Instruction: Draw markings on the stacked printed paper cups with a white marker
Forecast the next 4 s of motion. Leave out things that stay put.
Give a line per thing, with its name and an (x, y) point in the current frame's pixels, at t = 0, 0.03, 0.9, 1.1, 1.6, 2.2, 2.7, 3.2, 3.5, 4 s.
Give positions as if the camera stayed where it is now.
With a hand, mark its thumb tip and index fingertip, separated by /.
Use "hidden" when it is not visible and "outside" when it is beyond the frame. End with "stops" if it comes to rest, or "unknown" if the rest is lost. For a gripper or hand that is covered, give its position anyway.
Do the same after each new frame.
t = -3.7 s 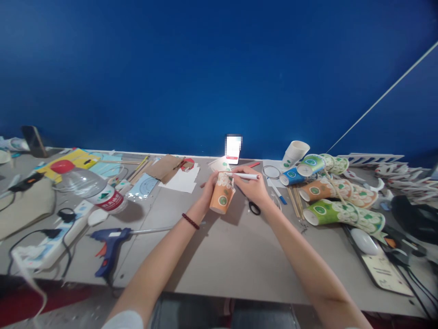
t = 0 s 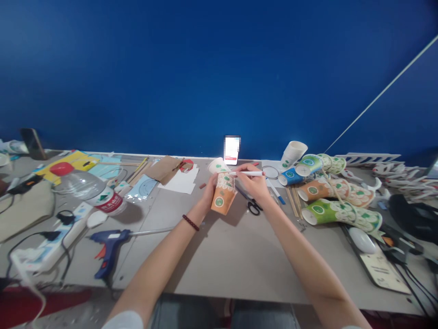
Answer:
right hand: (239, 173)/(237, 174) (238, 173)/(237, 174) (233, 178)/(232, 178) (233, 181)/(231, 181) (234, 178)/(233, 177) (234, 181)/(232, 180) (236, 177)/(235, 177) (235, 178)/(234, 178) (233, 181)/(232, 180) (236, 175)/(235, 177)

